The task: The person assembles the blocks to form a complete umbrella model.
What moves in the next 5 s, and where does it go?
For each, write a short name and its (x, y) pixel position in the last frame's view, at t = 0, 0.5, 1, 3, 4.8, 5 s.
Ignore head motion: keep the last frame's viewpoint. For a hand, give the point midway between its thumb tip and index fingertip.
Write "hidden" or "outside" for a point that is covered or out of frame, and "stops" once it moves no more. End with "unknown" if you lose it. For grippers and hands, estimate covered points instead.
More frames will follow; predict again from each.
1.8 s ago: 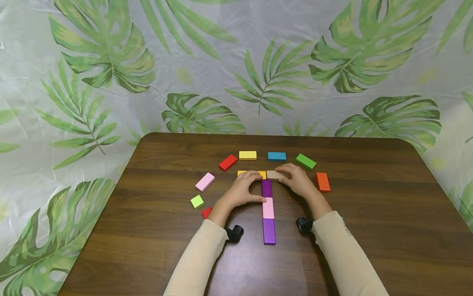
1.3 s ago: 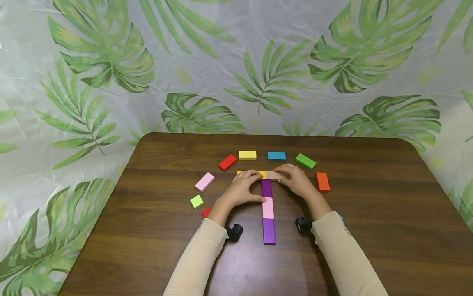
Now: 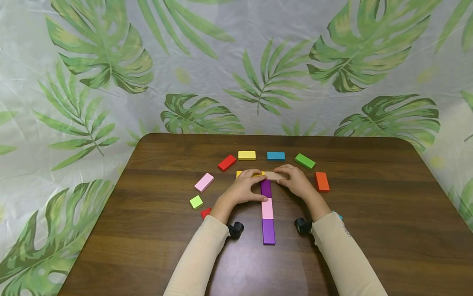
orange block: (322, 182) (322, 182) (322, 182) (322, 181) (313, 172) (309, 169)
right hand: (277, 175) (278, 172) (284, 168) (324, 178) (312, 171) (308, 169)

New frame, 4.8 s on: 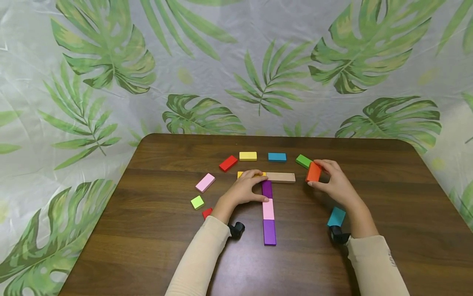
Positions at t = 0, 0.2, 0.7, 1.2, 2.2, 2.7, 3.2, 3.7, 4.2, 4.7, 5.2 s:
orange block: (314, 173) (310, 170) (301, 168) (302, 172) (300, 174) stops
right hand: (313, 171) (309, 169) (302, 167) (303, 170) (302, 172) (300, 172) (303, 169) (309, 162) stops

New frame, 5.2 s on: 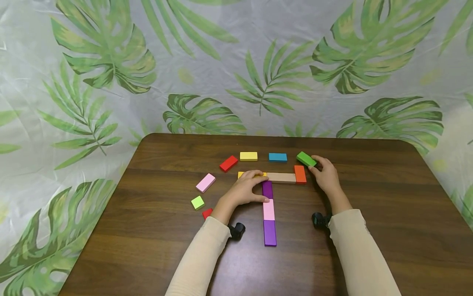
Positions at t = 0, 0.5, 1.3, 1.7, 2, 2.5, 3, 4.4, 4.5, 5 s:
green rectangular block: (307, 160) (296, 159) (284, 165) (282, 164) (283, 163) (283, 162) (285, 158) stops
blue block: (278, 157) (278, 157) (278, 157) (278, 157) (278, 157) (279, 153) (281, 149) stops
right hand: (313, 161) (302, 161) (290, 164) (289, 163) unknown

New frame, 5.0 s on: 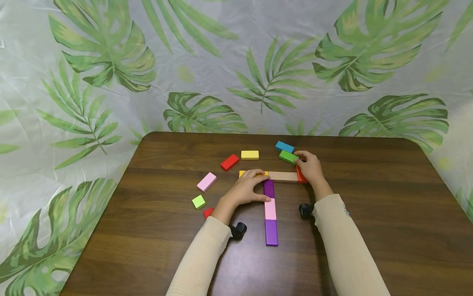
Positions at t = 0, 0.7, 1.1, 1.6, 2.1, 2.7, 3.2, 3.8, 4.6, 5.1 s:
right hand: (297, 156) (298, 156) (298, 156) (300, 153) (299, 149) (295, 146) (294, 146) (296, 146) (297, 143) (287, 140)

